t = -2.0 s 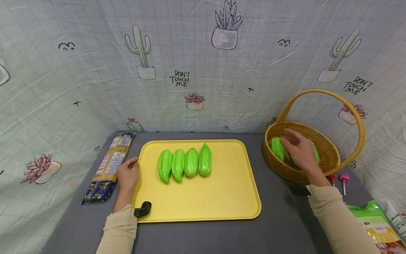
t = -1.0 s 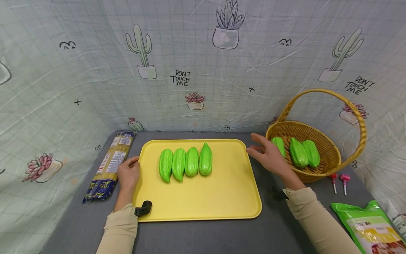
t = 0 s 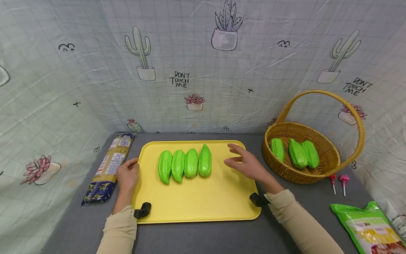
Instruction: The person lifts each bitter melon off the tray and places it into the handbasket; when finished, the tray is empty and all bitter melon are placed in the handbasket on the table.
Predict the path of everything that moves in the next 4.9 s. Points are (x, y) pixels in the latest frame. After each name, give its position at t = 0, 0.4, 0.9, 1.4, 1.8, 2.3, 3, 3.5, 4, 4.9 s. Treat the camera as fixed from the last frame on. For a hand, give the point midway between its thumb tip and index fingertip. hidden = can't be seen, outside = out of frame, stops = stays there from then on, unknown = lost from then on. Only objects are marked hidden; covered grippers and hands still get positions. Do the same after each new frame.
green bitter melon: (205, 161) (205, 161) (205, 161) (205, 161) (205, 161) (204, 160) (206, 161) (206, 160) (211, 158) (226, 150)
right hand: (226, 153) (217, 155) (208, 160) (203, 161) (201, 162) (201, 163) (202, 163) (203, 162) (209, 161) (225, 153)

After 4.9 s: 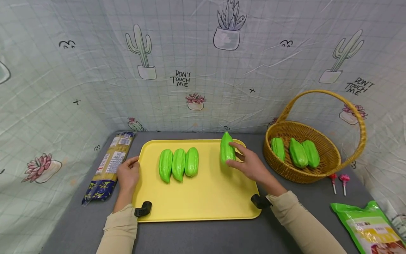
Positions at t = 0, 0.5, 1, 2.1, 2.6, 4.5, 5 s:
green bitter melon: (227, 150) (242, 145) (254, 141) (285, 143) (288, 145) (290, 151) (291, 152)
right hand: (227, 152) (241, 147) (255, 143) (287, 142) (288, 144) (294, 147) (297, 145)

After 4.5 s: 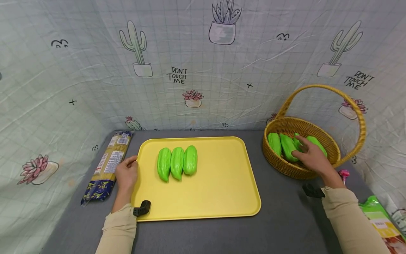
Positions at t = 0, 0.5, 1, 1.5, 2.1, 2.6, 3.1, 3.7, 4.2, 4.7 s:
right hand: (293, 142) (295, 140) (293, 135) (271, 133) (251, 138) (232, 144) (221, 147) (206, 154) (192, 160) (186, 159)

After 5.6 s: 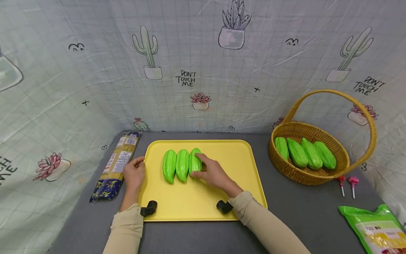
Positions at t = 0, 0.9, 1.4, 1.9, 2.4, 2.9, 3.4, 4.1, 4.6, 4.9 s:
green bitter melon: hidden (201, 160) (207, 155) (214, 151) (226, 147) (235, 145) (247, 142) (264, 139) (282, 139) (292, 142)

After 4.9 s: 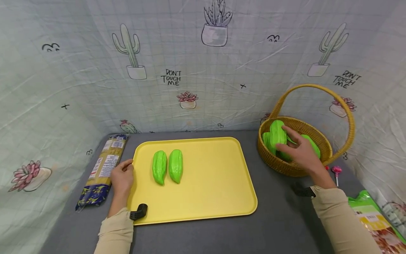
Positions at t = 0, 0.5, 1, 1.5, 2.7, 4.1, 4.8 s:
green bitter melon: (278, 136) (290, 137) (296, 136) (300, 139) stops
right hand: (280, 134) (290, 134) (296, 133) (301, 135) (301, 137) (275, 130) (244, 141)

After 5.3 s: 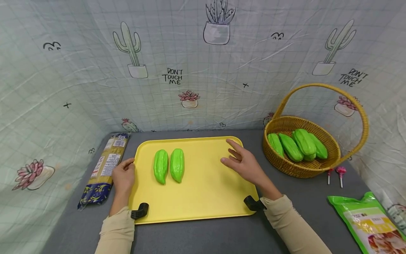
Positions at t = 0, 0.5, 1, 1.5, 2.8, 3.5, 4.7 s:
green bitter melon: (177, 165) (177, 165) (177, 165) (177, 165) (175, 164) (175, 164) (182, 153)
right hand: (223, 149) (203, 158) (184, 166) (176, 169) (172, 166) (172, 166) (181, 157)

